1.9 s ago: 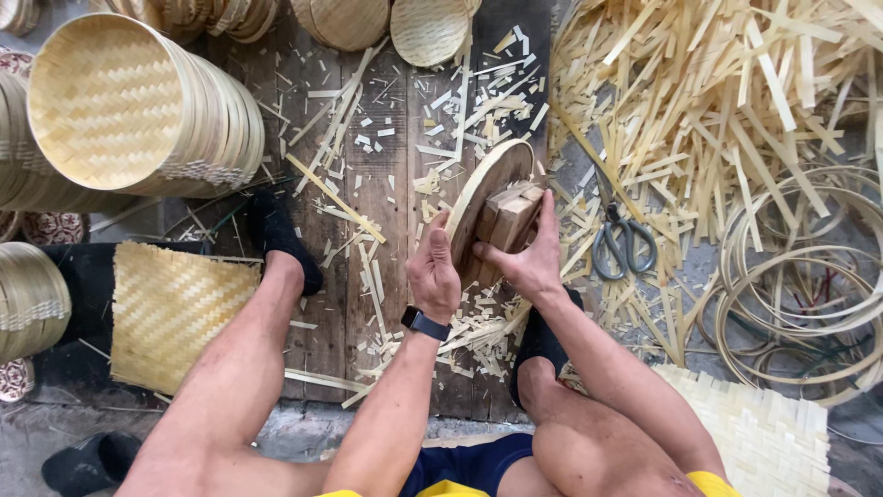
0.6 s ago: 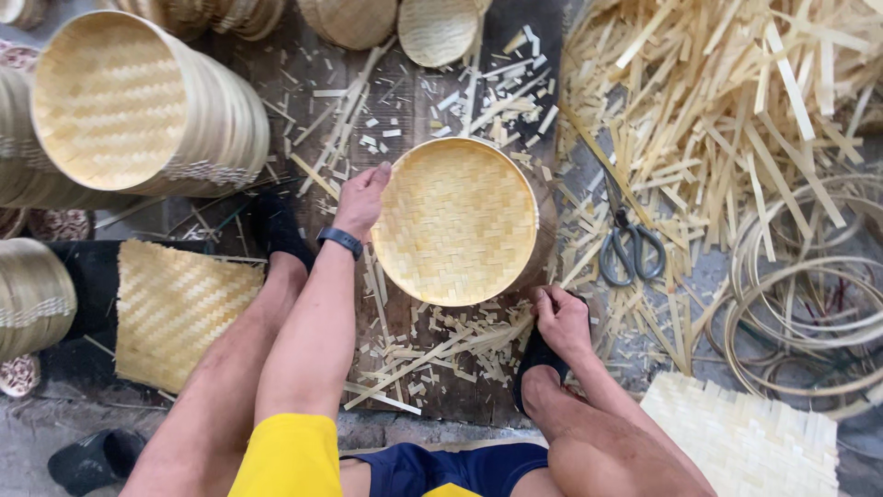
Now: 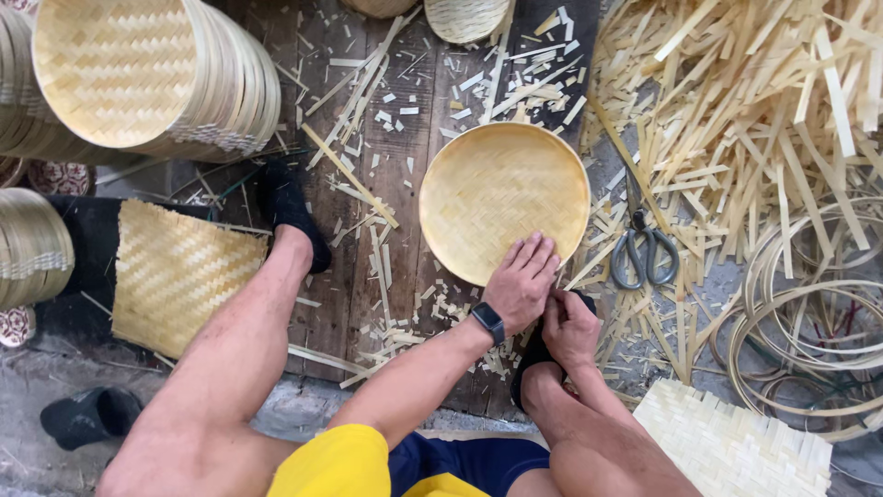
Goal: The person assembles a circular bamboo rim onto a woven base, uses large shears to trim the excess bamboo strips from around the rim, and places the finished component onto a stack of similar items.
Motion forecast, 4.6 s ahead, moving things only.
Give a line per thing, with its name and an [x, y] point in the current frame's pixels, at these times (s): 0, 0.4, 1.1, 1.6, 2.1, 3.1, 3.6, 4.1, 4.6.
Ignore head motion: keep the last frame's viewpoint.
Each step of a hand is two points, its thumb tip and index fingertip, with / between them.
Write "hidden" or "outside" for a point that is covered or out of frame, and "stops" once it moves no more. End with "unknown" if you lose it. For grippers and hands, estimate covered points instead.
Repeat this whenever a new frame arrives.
round woven bamboo tray: [504, 202] [459, 180] [68, 54] [70, 84] [106, 81] stops
square woven bamboo mat: [182, 279] [182, 279] [182, 279] [182, 279] [181, 269] [32, 305] outside outside [506, 246]
left hand: [552, 278]/[556, 252] [409, 245]/[421, 230] [157, 134]/[158, 105] [155, 155]/[153, 129] [268, 297]/[213, 281] [2, 346]/[3, 337] outside outside [512, 333]/[531, 298]
right hand: [550, 298]/[553, 294] [551, 298]/[552, 293] [553, 290]/[557, 284] [557, 287]/[560, 279] [546, 310]/[548, 289] [543, 303]/[541, 287] [535, 305]/[532, 294] [537, 302]/[535, 293] [589, 246]/[587, 239]

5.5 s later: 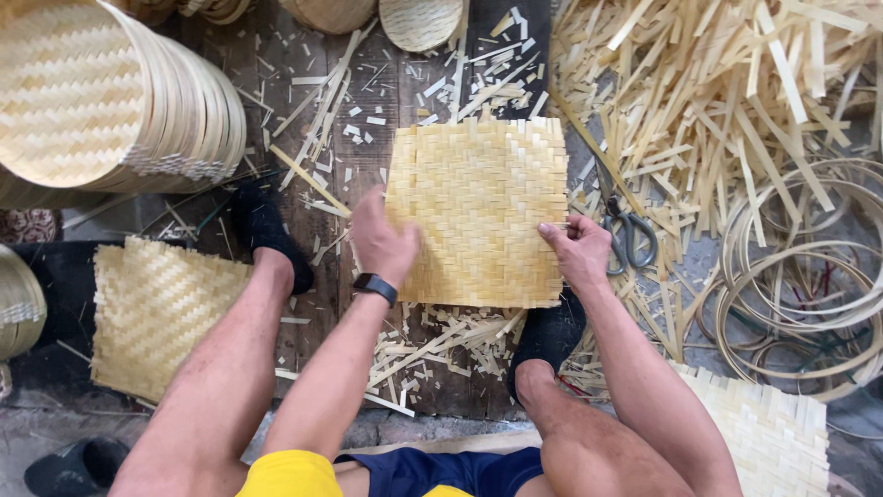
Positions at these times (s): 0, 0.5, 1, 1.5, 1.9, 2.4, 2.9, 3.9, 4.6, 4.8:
square woven bamboo mat: [477, 213] [467, 218] [461, 224] [460, 222] [471, 222] [498, 199] stops
bamboo rim hoop: hidden hidden hidden hidden hidden hidden [880, 241] [586, 459] [539, 321] [521, 269]
left hand: [404, 226]/[379, 193] [451, 274]/[489, 240] [468, 270]/[490, 240] [475, 294]/[472, 297] [479, 295]/[474, 296] [524, 321]/[519, 316] [560, 297]/[557, 282] [465, 247]/[473, 329] [396, 220]/[453, 246] [338, 197]/[383, 224]
right hand: [541, 226]/[551, 220] [538, 229]/[556, 223] [565, 234]/[586, 226] [705, 334]/[755, 319] [724, 320]/[765, 313] [759, 295]/[795, 295] [815, 320]/[817, 316] [493, 346]/[504, 332] [638, 240]/[649, 216] [787, 192]/[697, 211]

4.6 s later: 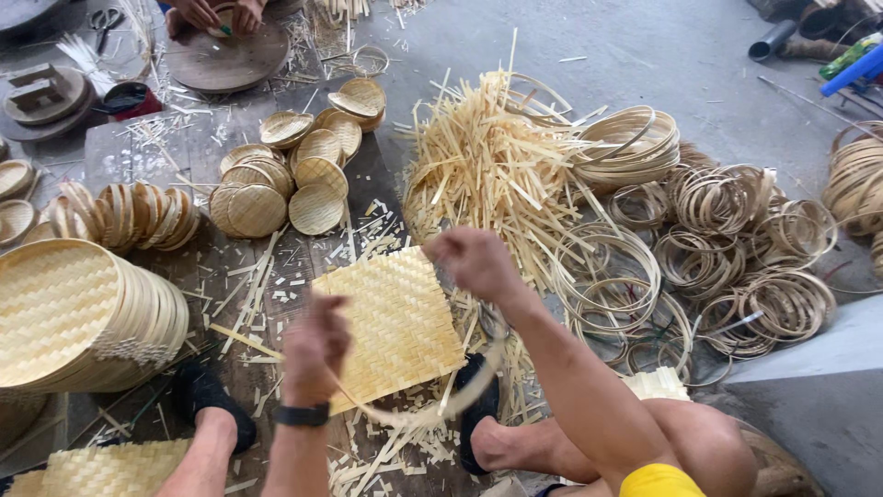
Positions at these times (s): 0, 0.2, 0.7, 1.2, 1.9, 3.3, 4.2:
bamboo rim hoop: [407, 331] [386, 304] [368, 279] [376, 316] [346, 272] [394, 331] [394, 333]
left hand: [311, 295]/[347, 307] [277, 295]/[304, 306] [267, 299]/[288, 324] [279, 280]/[295, 302] [262, 308]/[273, 324] [343, 358]/[333, 355] [344, 360]/[333, 356]
right hand: [423, 261]/[432, 261] [464, 228]/[448, 251] [464, 240]/[444, 254] [448, 253]/[434, 269] [441, 262]/[439, 303] [442, 311]/[447, 307] [446, 316]/[450, 313]

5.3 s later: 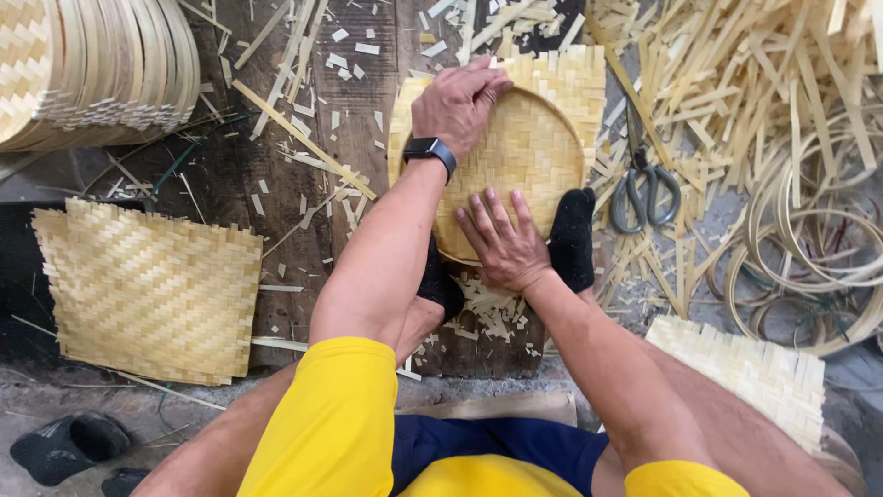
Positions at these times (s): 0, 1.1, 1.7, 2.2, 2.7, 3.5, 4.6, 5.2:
square woven bamboo mat: [504, 155] [496, 181] [492, 180] [483, 177] [495, 189] [480, 151] [496, 176] [489, 188]
bamboo rim hoop: [497, 175] [494, 184] [490, 183] [482, 178] [494, 189] [480, 153] [501, 184] [490, 193]
left hand: [508, 86]/[502, 76] [504, 77]/[497, 86] [503, 82]/[482, 99] [502, 78]/[482, 95] [421, 93]/[410, 97] [370, 130]/[363, 137] [364, 128]/[411, 144] [526, 238]/[520, 137]
right hand: [474, 249]/[458, 207] [526, 87]/[524, 80] [545, 99]/[536, 97] [549, 78]/[543, 119] [452, 82]/[473, 91] [728, 152]/[746, 150] [630, 178]/[601, 165] [624, 227]/[654, 197]

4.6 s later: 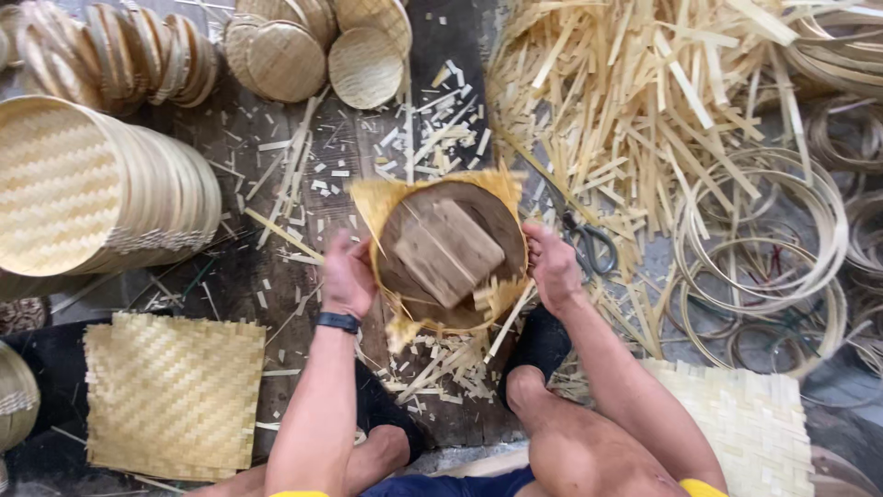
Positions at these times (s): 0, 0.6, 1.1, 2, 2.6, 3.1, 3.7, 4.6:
round wooden mold with block base: [450, 253] [437, 259] [442, 254] [451, 255] [449, 260] [446, 258] [445, 267] [442, 272]
square woven bamboo mat: [444, 248] [437, 258] [443, 250] [451, 253] [448, 260] [444, 259] [444, 267] [438, 273]
bamboo rim hoop: [450, 254] [438, 262] [443, 255] [451, 256] [447, 262] [444, 260] [444, 269] [440, 273]
large metal shears: [579, 232] [571, 237] [571, 261] [535, 236] [542, 229] [530, 227] [513, 229] [509, 234]
left hand: [332, 229]/[372, 235] [473, 293]/[443, 215] [448, 310]/[470, 234] [475, 292]/[443, 213] [449, 309]/[466, 223] [481, 283]/[416, 221] [461, 306]/[447, 222] [471, 290]/[407, 230]
right hand: [544, 230]/[523, 225] [580, 274]/[599, 245] [558, 288]/[578, 283] [544, 236]/[566, 232] [550, 239]/[569, 232] [535, 237]/[561, 230] [529, 234]/[545, 228] [529, 235]/[545, 229]

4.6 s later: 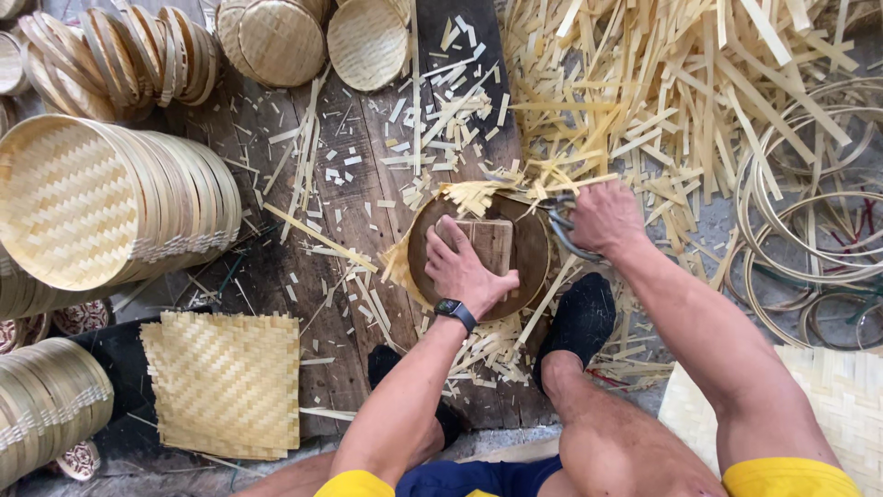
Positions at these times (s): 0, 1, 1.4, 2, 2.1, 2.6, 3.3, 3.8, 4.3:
large metal shears: [555, 210] [570, 220] [570, 222] [566, 217] [554, 213] [545, 208] [547, 223] [545, 219] [635, 195]
left hand: [511, 273]/[440, 213] [468, 310]/[488, 221] [487, 301]/[480, 213] [501, 288]/[475, 208] [501, 292]/[483, 210] [475, 308]/[504, 228] [505, 267]/[450, 213] [507, 293]/[477, 223] [478, 212]/[460, 186]
right hand: [577, 209]/[597, 201] [587, 225]/[598, 214] [586, 211]/[596, 212] [572, 212]/[600, 203] [561, 210]/[589, 194] [555, 220]/[583, 196] [562, 235]/[592, 228] [567, 225]/[583, 212] [636, 222]/[679, 202]

